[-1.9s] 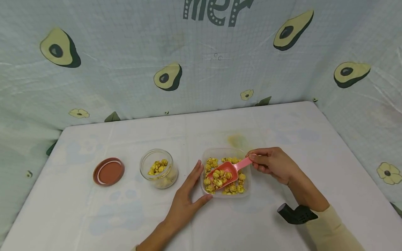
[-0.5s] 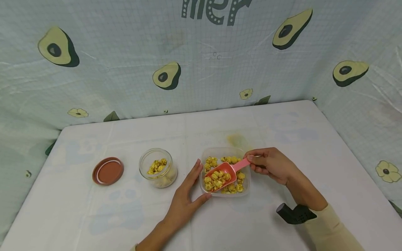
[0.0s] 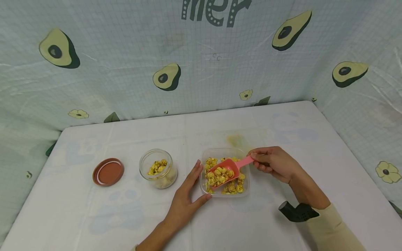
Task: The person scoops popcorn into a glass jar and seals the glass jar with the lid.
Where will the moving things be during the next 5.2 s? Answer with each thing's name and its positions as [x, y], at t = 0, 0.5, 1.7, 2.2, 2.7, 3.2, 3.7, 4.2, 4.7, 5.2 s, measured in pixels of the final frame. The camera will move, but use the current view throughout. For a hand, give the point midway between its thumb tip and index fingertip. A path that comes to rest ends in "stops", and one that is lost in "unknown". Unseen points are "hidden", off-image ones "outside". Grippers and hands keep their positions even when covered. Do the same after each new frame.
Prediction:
pink plastic scoop: [231, 168] [229, 163] [187, 143] [178, 142] [175, 144] [172, 145] [169, 144] [170, 142] [189, 146] [219, 152]
left hand: [204, 181] [202, 182] [142, 172] [147, 173] [147, 173] [147, 173] [146, 173] [146, 173] [144, 174] [142, 182]
right hand: [247, 155] [247, 151] [208, 129] [196, 126] [192, 125] [184, 124] [180, 122] [184, 123] [208, 131] [240, 138]

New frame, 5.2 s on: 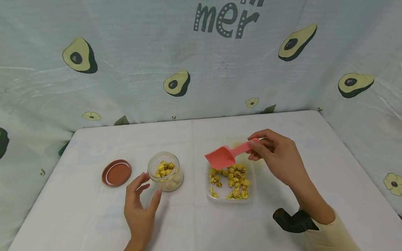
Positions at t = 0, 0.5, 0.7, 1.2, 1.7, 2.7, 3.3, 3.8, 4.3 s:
pink plastic scoop: [226, 155] [241, 154] [242, 157] [239, 159] [243, 160] [242, 174] [236, 178] stops
left hand: [151, 182] [180, 191] [197, 189] [212, 186] stops
right hand: [247, 143] [258, 145] [257, 147] [247, 157] [250, 157] [256, 158] [245, 162] stops

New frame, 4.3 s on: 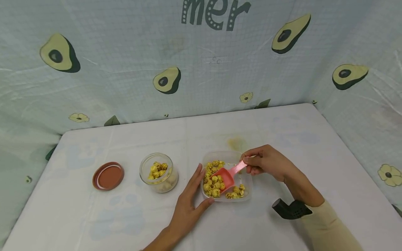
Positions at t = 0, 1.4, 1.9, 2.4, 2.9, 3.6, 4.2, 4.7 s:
pink plastic scoop: [229, 176] [229, 175] [230, 174] [228, 176] [230, 174] [227, 176] [230, 173] [230, 164]
right hand: [240, 160] [241, 159] [242, 157] [240, 159] [242, 158] [239, 159] [242, 157] [246, 150]

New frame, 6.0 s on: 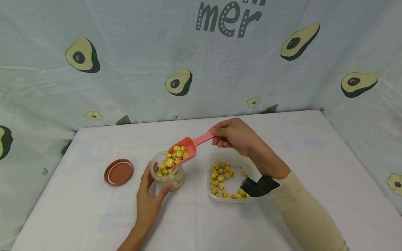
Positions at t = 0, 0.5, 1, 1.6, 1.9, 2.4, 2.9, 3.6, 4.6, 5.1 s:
pink plastic scoop: [188, 147] [184, 147] [181, 145] [190, 142] [211, 146] [245, 169] [248, 175] [235, 165] [237, 178] [241, 183]
left hand: [159, 173] [159, 174] [159, 174] [158, 174] [154, 175] [152, 186] [204, 184] [213, 180] stops
right hand: [207, 133] [199, 129] [192, 126] [208, 126] [233, 133] [264, 157] [263, 167] [254, 161] [254, 168] [260, 174]

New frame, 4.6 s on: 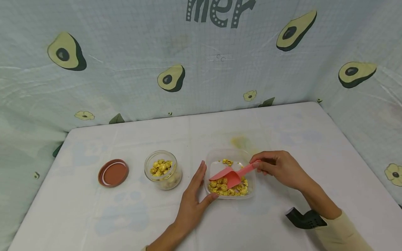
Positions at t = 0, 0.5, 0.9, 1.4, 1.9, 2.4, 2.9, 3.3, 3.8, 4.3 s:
pink plastic scoop: [234, 175] [238, 181] [235, 179] [239, 180] [231, 180] [232, 178] [236, 172] [237, 165] [223, 149] [199, 145]
left hand: [210, 180] [210, 180] [210, 180] [209, 180] [210, 180] [209, 181] [209, 182] [208, 182] [181, 188] [151, 172]
right hand: [251, 165] [257, 171] [255, 172] [258, 171] [249, 172] [250, 169] [255, 164] [258, 157] [245, 143] [221, 135]

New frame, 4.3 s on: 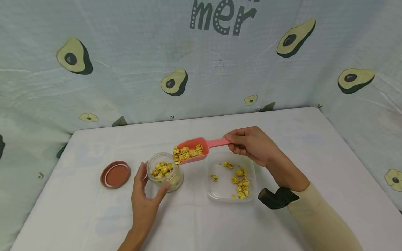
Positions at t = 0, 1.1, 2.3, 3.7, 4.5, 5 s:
pink plastic scoop: [200, 147] [180, 149] [182, 147] [233, 162] [241, 162] [247, 172]
right hand: [223, 138] [196, 133] [200, 131] [235, 163] [244, 157] [247, 152]

